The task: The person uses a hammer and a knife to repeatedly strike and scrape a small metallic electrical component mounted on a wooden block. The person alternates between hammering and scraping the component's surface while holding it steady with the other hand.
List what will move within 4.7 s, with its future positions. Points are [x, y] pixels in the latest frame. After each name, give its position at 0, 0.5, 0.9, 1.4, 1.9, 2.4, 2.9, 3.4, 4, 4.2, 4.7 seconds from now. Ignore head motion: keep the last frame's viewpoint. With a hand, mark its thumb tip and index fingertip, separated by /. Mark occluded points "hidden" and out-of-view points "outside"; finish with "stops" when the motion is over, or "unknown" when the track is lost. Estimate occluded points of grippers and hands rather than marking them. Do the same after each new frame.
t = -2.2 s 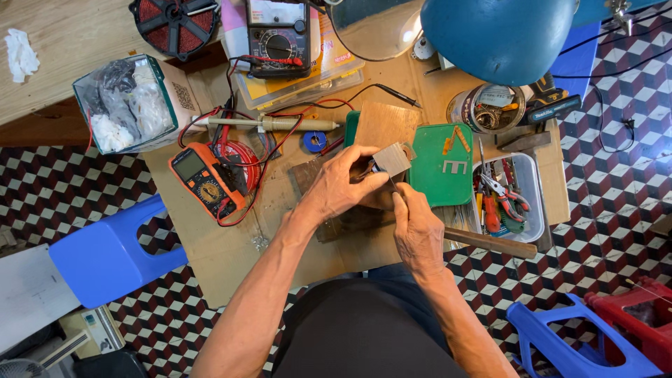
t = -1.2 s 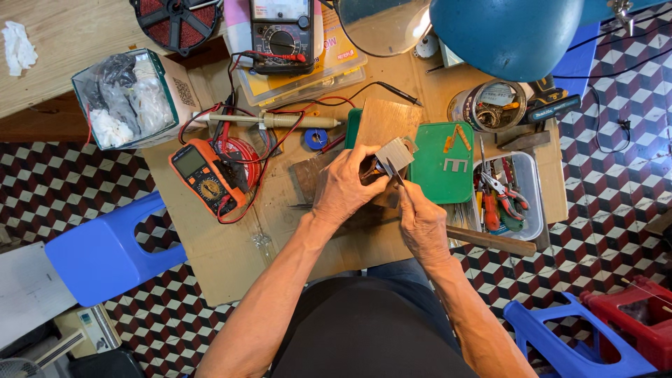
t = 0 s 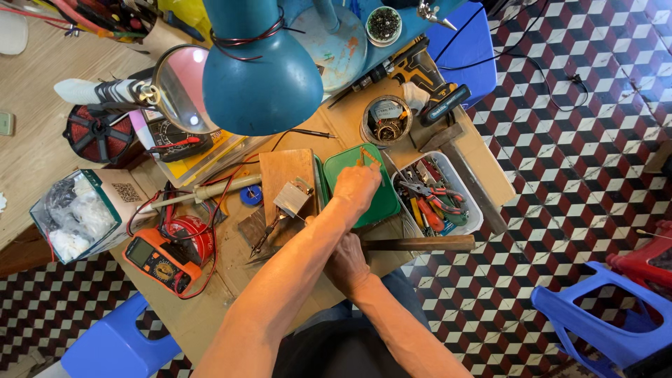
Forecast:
E-shaped metal lamination: [366, 191] [359, 201] [352, 212] [289, 228] hidden hidden hidden hidden hidden hidden hidden
left hand: [363, 186]/[369, 173] [375, 188]/[375, 183] [345, 221]/[341, 214] [290, 241]/[290, 226] [262, 229]/[257, 222] [268, 227]/[268, 217] [271, 223]/[272, 214] [268, 224]/[271, 219] [269, 224]/[271, 220] [264, 228]/[267, 222] [255, 243]/[254, 232]
right hand: [318, 245]/[310, 224] [320, 244]/[313, 228] [322, 249]/[323, 244] [311, 240]/[308, 231] [310, 230]/[307, 222] [310, 228]/[307, 220] [308, 230]/[304, 222] [310, 230]/[305, 221] [315, 226]/[316, 222] stops

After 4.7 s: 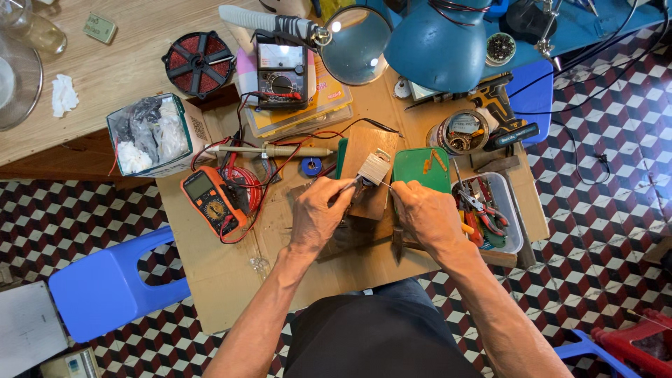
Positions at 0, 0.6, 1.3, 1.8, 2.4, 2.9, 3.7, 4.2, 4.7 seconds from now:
small laminated metal transformer: [374, 169] [368, 170] [376, 180] [377, 176] [380, 179] stops
knife with orange handle: [386, 186] [403, 167] [399, 165] [406, 182] [391, 176] [386, 177] [393, 193] [413, 185] [406, 188]
E-shaped metal lamination: hidden hidden [347, 207] [327, 192] hidden hidden hidden hidden hidden
left hand: [351, 191]/[352, 181] [345, 220]/[347, 213] [350, 212]/[352, 208] [335, 196]/[331, 188] [367, 186]/[351, 172] [375, 181]/[361, 165] [358, 184]/[341, 166] [359, 183]/[347, 175] [379, 192]/[369, 165]
right hand: [397, 195]/[401, 194] [404, 186]/[403, 172] [390, 178]/[400, 176] [406, 193]/[404, 168] [394, 190]/[392, 161] [390, 190]/[391, 171] [397, 204]/[397, 195] [414, 195]/[415, 180] [411, 204]/[407, 194]

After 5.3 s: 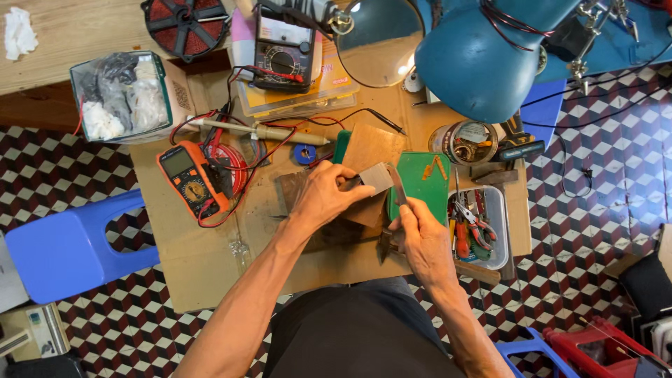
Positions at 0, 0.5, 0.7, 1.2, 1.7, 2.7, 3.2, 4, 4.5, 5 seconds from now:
small laminated metal transformer: [375, 180] [376, 185] [378, 185] [377, 185] [379, 184] [379, 183] [380, 184] [364, 177] [343, 167] [380, 173]
knife with orange handle: [400, 193] [402, 200] [403, 203] [414, 199] [384, 199] [383, 200] [382, 204] [363, 178] [371, 182] [378, 185]
left hand: [371, 194]/[350, 175] [377, 206]/[350, 180] [377, 205]/[353, 179] [378, 206]/[364, 174] [378, 206]/[366, 175] [377, 205]/[365, 175] [377, 205]/[365, 175] [350, 189]/[349, 165] [337, 174]/[331, 151] [369, 186]/[360, 168]
right hand: [404, 210]/[397, 203] [405, 197]/[397, 192] [407, 200]/[397, 196] [411, 210]/[407, 203] [390, 214]/[387, 195] [388, 214]/[386, 197] [386, 217]/[387, 201] [365, 196]/[371, 201] [353, 191]/[362, 192] [401, 205]/[397, 181]

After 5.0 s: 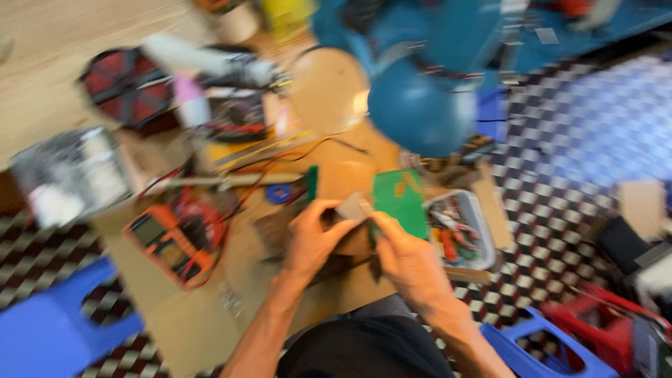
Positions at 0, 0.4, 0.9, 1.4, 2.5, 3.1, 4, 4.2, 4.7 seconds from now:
small laminated metal transformer: [354, 209] [352, 217] [355, 225] [357, 225] [361, 227] [360, 228] [360, 228] [360, 228] [359, 222]
knife with orange handle: [355, 224] [362, 227] [379, 229] [380, 223] [374, 251] [373, 253] [368, 251] [366, 248] [363, 235]
left hand: [346, 224]/[333, 207] [353, 236]/[335, 216] [353, 245]/[335, 225] [355, 253]/[355, 238] [359, 251]/[353, 241] [359, 252]/[352, 242] [358, 251]/[350, 242] [357, 249]/[348, 238] [355, 240]/[338, 221]
right hand: [381, 241]/[372, 216] [372, 248]/[367, 227] [386, 248]/[384, 231] [372, 237]/[374, 219] [380, 270]/[378, 248] [381, 272]/[377, 250] [376, 271]/[372, 250] [374, 268]/[371, 250] [369, 249]/[378, 254]

